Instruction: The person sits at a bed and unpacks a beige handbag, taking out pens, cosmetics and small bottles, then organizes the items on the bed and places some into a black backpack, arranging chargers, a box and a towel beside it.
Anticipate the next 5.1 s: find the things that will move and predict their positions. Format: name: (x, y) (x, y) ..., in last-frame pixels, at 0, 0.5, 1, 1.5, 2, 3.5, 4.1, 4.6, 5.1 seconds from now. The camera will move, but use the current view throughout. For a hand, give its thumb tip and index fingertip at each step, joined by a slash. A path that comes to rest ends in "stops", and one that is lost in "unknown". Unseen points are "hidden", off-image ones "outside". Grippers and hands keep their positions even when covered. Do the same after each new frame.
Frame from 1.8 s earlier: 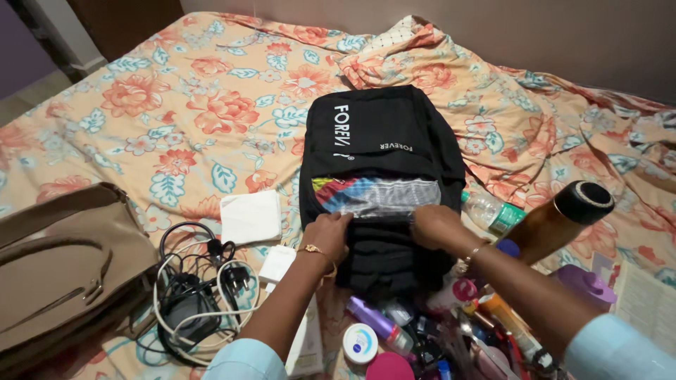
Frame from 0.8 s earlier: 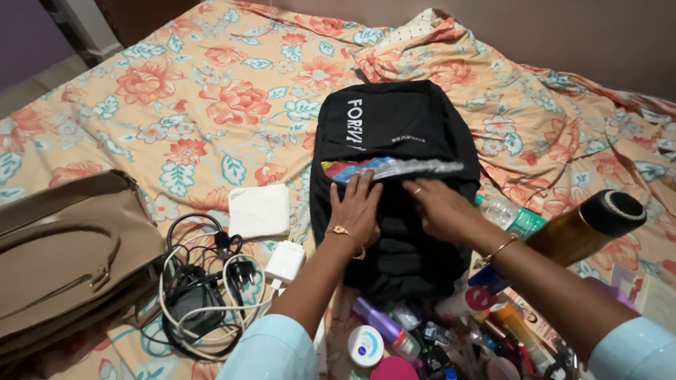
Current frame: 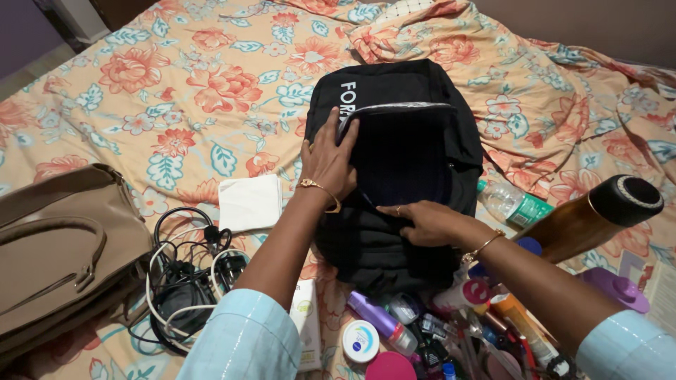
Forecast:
left hand: (352, 172)/(355, 119) (353, 178)/(360, 130) (357, 179)/(355, 144) (361, 186)/(366, 155) (361, 189)/(368, 163) (348, 218)/(356, 182) (390, 207)/(400, 188) (422, 179)/(416, 172) (413, 199)/(408, 193)
right hand: (406, 234)/(378, 207) (397, 217)/(383, 202) (380, 175)/(379, 166) (372, 148)/(375, 136) (374, 139)/(377, 131) (446, 215)/(429, 202) (474, 168)/(461, 162) (468, 153)/(462, 153) (470, 157)/(461, 149)

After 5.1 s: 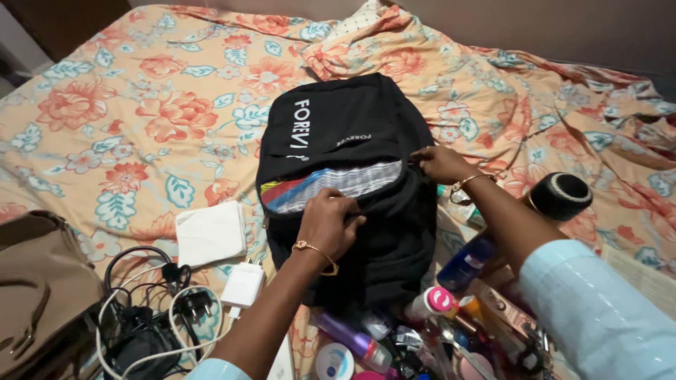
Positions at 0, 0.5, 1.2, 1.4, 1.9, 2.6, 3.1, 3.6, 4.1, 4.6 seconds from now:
left hand: (362, 220)/(357, 214) (364, 225)/(358, 217) (363, 224)/(359, 215) (363, 224)/(359, 215) (378, 216)/(368, 211) (363, 180)/(357, 173) (348, 202)/(330, 170) (323, 183)/(324, 175) (297, 154)/(304, 141) (291, 175)/(312, 157)
right hand: (423, 165)/(414, 158) (413, 172)/(411, 165) (430, 165)/(432, 159) (436, 165)/(438, 160) (418, 205)/(422, 205) (348, 228)/(346, 223) (382, 190)/(375, 173) (354, 221)/(348, 203) (356, 255)/(348, 251) (358, 194)/(359, 177)

